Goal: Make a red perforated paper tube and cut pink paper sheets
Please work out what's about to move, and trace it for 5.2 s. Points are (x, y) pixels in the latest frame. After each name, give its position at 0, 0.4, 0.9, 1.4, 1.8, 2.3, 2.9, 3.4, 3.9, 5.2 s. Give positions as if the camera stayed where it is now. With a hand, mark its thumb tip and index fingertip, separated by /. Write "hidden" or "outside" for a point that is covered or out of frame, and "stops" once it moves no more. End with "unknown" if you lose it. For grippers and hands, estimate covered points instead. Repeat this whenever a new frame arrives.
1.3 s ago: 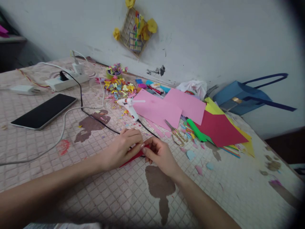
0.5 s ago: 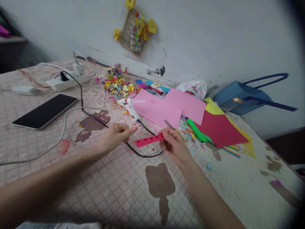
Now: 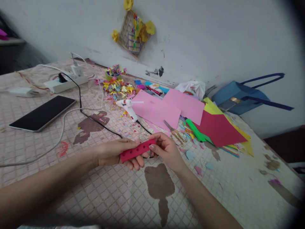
red perforated paper tube: (138, 151) (137, 155) (138, 159) (136, 162) (140, 154) (145, 146) (147, 137) (141, 139) (137, 140) (143, 140)
left hand: (143, 142)/(147, 158) (143, 148)/(144, 160) (144, 151)/(146, 165) (144, 153)/(145, 165) (144, 147)/(147, 162) (142, 141)/(145, 155) (144, 146)/(145, 138) (142, 142)/(138, 133) (143, 144)/(140, 141) (143, 140)/(140, 140)
right hand: (148, 146)/(149, 141) (146, 154)/(146, 143) (146, 156)/(145, 147) (145, 158)/(143, 153) (149, 152)/(149, 147) (153, 146)/(154, 140) (155, 139)/(157, 136) (147, 145)/(147, 144) (144, 145)/(144, 151) (145, 145)/(146, 155)

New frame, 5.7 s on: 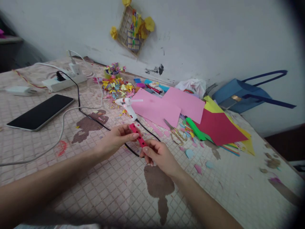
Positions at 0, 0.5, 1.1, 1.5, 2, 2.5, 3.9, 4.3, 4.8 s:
red perforated paper tube: (140, 139) (141, 139) (141, 140) (139, 143) (138, 138) (139, 137) (137, 145) (138, 141) (129, 134)
left hand: (140, 135)/(139, 135) (139, 135)/(142, 135) (134, 125)/(140, 130) (137, 134)/(142, 133) (142, 141)/(142, 139) (142, 140)/(141, 141) (139, 131)/(137, 137) (141, 136)/(138, 138) (134, 129)/(134, 131)
right hand: (143, 147)/(142, 151) (142, 146)/(142, 151) (143, 145)/(142, 152) (144, 149)/(138, 154) (140, 150)/(139, 155) (139, 149)/(140, 155) (136, 155)/(138, 156) (144, 144)/(139, 153) (154, 137)/(158, 148)

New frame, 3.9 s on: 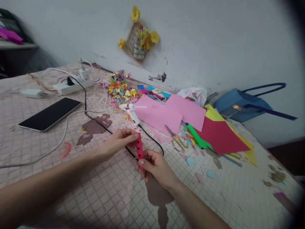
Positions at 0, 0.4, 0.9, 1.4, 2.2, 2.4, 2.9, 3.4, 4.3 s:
red perforated paper tube: (140, 150) (140, 146) (131, 139) (126, 137) (126, 137) (126, 137) (128, 135) (121, 127) (121, 129)
left hand: (142, 136)/(139, 142) (143, 141)/(141, 144) (137, 134)/(136, 136) (124, 121)/(122, 126) (127, 124)/(122, 126) (126, 122)/(125, 125) (131, 137)/(131, 129) (123, 128)/(123, 123) (124, 129)/(124, 125)
right hand: (138, 160)/(140, 162) (146, 150)/(141, 158) (156, 143)/(159, 155) (157, 141)/(161, 152) (166, 136)/(165, 146) (162, 138)/(159, 144) (159, 141)/(157, 146) (165, 137)/(163, 141) (175, 138)/(175, 135)

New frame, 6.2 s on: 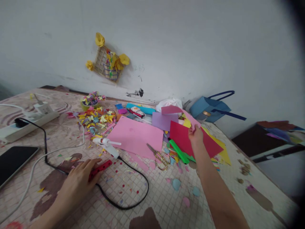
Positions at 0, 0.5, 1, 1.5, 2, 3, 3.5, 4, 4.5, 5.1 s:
pink paper sheet: hidden (171, 122) (168, 131) (162, 146) (149, 165) (140, 201) outside outside outside (122, 225)
left hand: (102, 170)/(101, 162) (102, 170)/(101, 162) (101, 170)/(102, 161) (102, 170)/(103, 166) (101, 169)/(102, 167) outside outside outside outside outside

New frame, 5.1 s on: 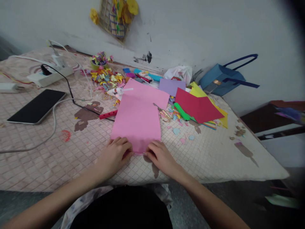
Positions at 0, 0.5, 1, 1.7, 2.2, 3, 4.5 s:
left hand: (131, 151)/(131, 153) (136, 153)/(134, 154) (135, 152)/(134, 154) (139, 155)/(139, 155) (142, 153)/(141, 155) (146, 153)/(144, 154) (149, 151)/(148, 153)
right hand: (145, 152)/(147, 155) (142, 154)/(142, 156) (141, 152)/(142, 156) (149, 156)/(150, 159) (153, 154)/(154, 157) (156, 154)/(158, 157) (158, 151)/(158, 155)

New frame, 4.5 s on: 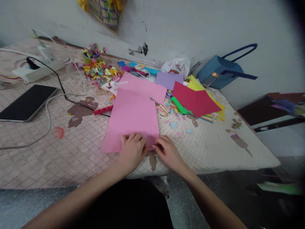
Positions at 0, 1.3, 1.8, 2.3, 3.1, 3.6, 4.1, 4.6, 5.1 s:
left hand: (146, 145)/(145, 148) (147, 146)/(145, 149) (147, 146)/(145, 148) (140, 146)/(138, 148) (138, 146)/(136, 148) (134, 146)/(132, 147) (124, 146)/(123, 148) (121, 149)/(122, 148) (116, 149)/(116, 149)
right hand: (155, 145)/(155, 149) (161, 147)/(163, 151) (151, 144)/(150, 147) (151, 145)/(150, 147) (143, 147)/(144, 150) (141, 146)/(143, 150) (141, 147)/(143, 150) (134, 148)/(138, 149) (135, 147)/(138, 148)

